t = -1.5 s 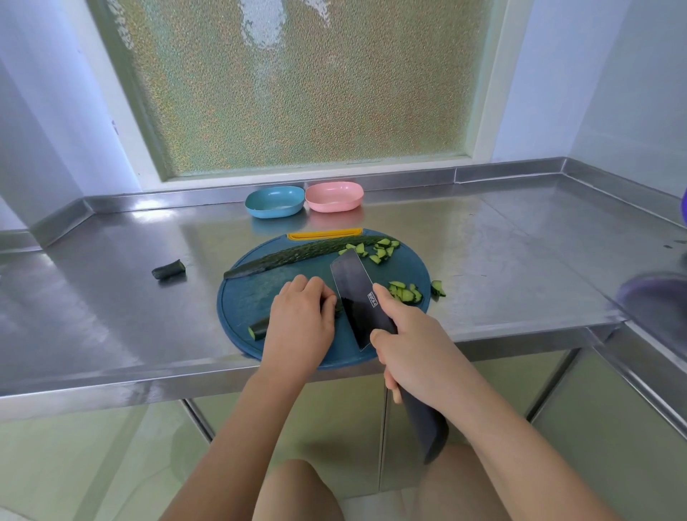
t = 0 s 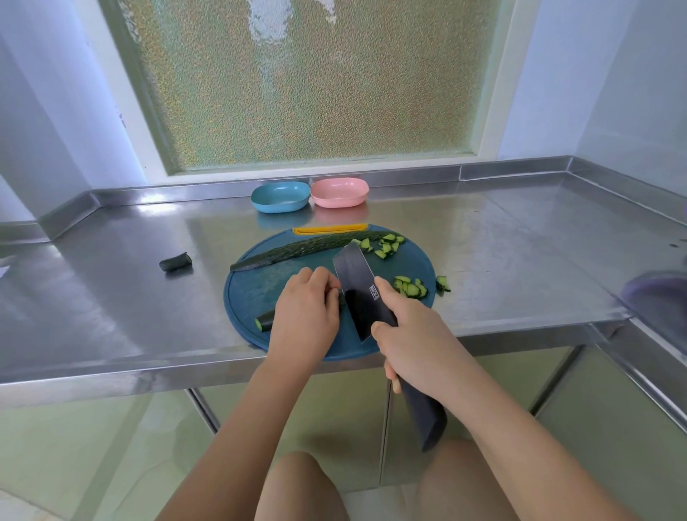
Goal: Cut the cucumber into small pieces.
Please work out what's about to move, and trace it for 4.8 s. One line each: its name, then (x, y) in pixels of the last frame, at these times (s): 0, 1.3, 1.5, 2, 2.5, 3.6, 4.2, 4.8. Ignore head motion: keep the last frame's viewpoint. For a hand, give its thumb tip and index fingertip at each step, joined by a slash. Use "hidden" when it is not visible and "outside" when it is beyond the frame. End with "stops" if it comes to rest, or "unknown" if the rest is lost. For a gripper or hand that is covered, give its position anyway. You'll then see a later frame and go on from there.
black kitchen knife: (369, 301) (367, 295) (367, 298) (355, 305) (365, 309) (360, 297) (355, 304) (357, 298)
left hand: (329, 287)/(332, 288) (326, 287)/(332, 287) (328, 287)/(332, 286) (328, 287)/(332, 288) (325, 301)/(326, 289) (323, 309)/(322, 298) stops
right hand: (376, 318)/(371, 263) (375, 315)/(368, 260) (373, 319)/(366, 263) (363, 326)/(357, 266) (375, 332)/(369, 275) (369, 320)/(363, 263) (366, 326)/(362, 269) (367, 319)/(360, 263)

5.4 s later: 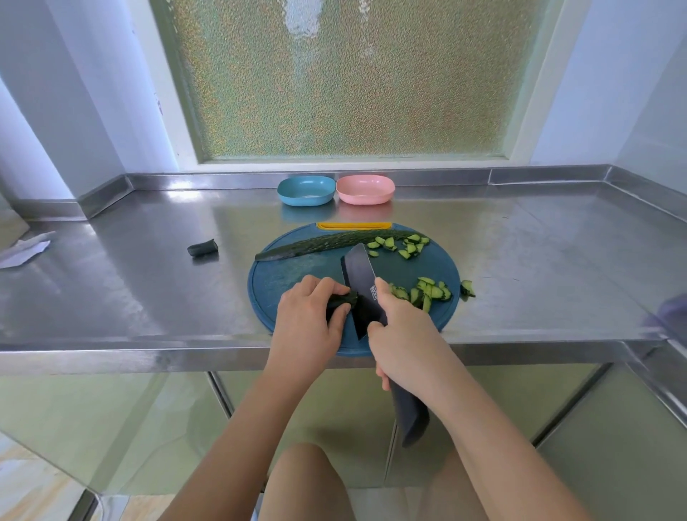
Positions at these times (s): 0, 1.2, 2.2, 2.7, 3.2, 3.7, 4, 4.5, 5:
black kitchen knife: (369, 300) (376, 296) (378, 300) (377, 300) (376, 299) (374, 302) (389, 287) (441, 257) (460, 249)
left hand: (344, 304)/(342, 294) (334, 299)/(345, 294) (335, 297)/(340, 296) (334, 298)/(341, 294) (335, 299)/(341, 297) (335, 298)/(340, 297) (338, 303)/(342, 294) (414, 301)/(410, 223) (418, 298)/(415, 238)
right hand: (375, 320)/(377, 266) (383, 320)/(382, 263) (387, 325)/(383, 266) (385, 325)/(382, 266) (383, 322)/(379, 264) (382, 327)/(381, 267) (405, 314)/(389, 256) (455, 258)/(448, 240) (484, 249)/(484, 240)

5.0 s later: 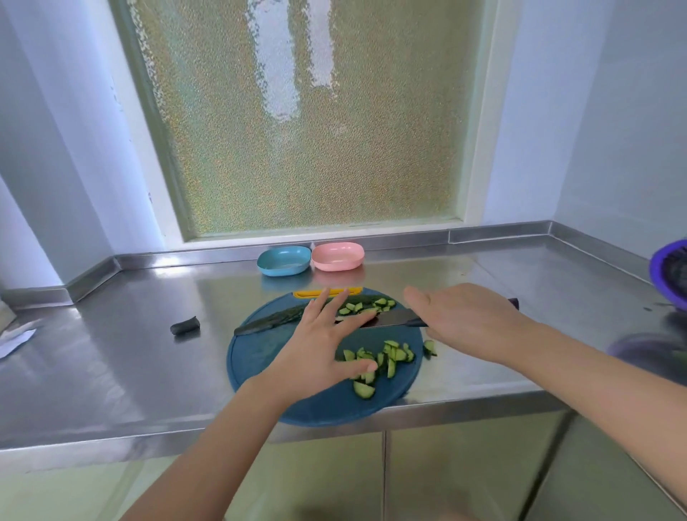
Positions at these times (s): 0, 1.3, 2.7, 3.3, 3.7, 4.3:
black kitchen knife: (410, 317) (405, 367) (369, 307) (361, 322) (371, 323) (365, 316)
pile of chopped cucumber pieces: (385, 359) (368, 354) hidden (347, 306) (345, 306) (348, 300)
left hand: (377, 364)/(374, 307) (301, 362)/(297, 354) (293, 352)/(298, 353) (300, 369)/(287, 358) (302, 377)/(285, 363) (304, 370)/(286, 362)
right hand: (430, 316)/(428, 309) (436, 354)/(446, 356) (387, 304)/(406, 300) (381, 320)/(399, 317) (392, 317)/(409, 313) (388, 311)/(409, 310)

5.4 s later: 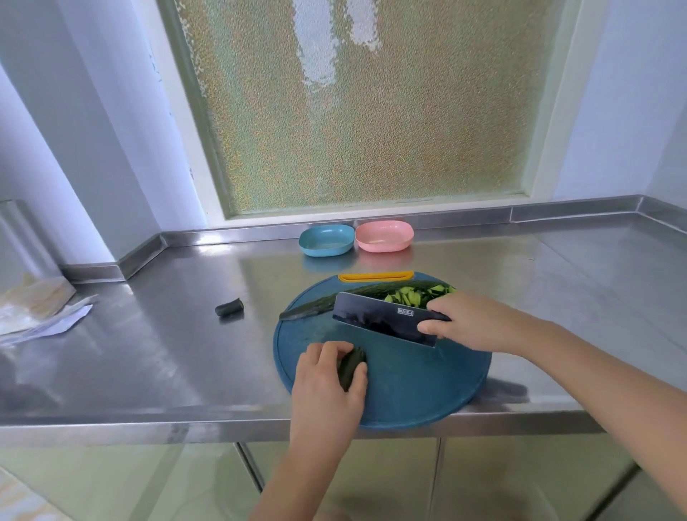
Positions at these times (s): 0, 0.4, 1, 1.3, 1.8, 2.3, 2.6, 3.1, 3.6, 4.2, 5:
black kitchen knife: (397, 320) (382, 340) (402, 322) (402, 325) (392, 338) (390, 340) (383, 346) (397, 342) (394, 343) (380, 347) (397, 354)
left hand: (362, 360)/(353, 347) (363, 359)/(354, 344) (360, 358)/(357, 346) (367, 365)/(360, 346) (370, 368)/(373, 350) (370, 365)/(373, 348) (369, 367)/(374, 351) (369, 367)/(369, 353) stops
right hand: (417, 324)/(444, 330) (402, 341)/(434, 354) (415, 324)/(443, 340) (419, 333)/(451, 349) (408, 343)/(433, 365) (404, 349)/(424, 366) (400, 357)/(416, 372) (416, 349)/(430, 366) (414, 350)/(427, 366) (402, 370)/(412, 376) (415, 360)/(431, 380)

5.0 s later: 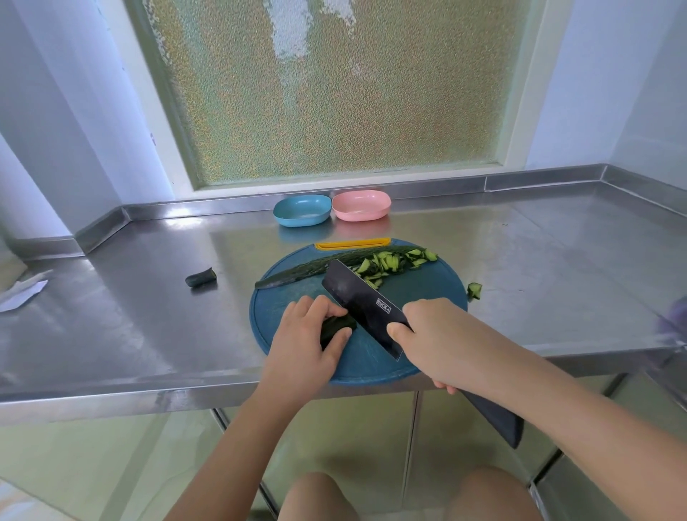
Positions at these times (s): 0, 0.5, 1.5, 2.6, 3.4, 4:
black kitchen knife: (375, 310) (359, 315) (373, 313) (357, 317) (367, 313) (361, 314)
right hand: (392, 315)/(408, 334) (383, 336)/(387, 336) (387, 318)/(404, 334) (382, 339)/(381, 337) (383, 321)/(397, 337) (380, 331)/(394, 342)

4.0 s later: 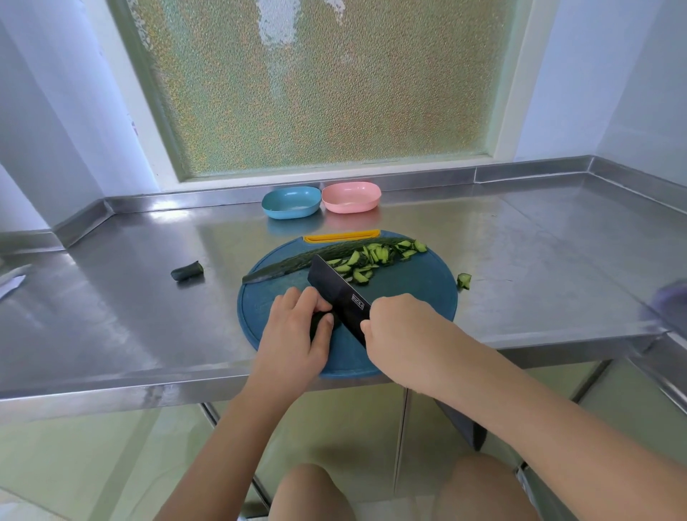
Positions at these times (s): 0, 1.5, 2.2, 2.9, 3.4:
right hand: (369, 323)/(383, 333) (356, 329)/(357, 337) (366, 316)/(373, 323) (363, 330)/(376, 340) (360, 319)/(371, 325)

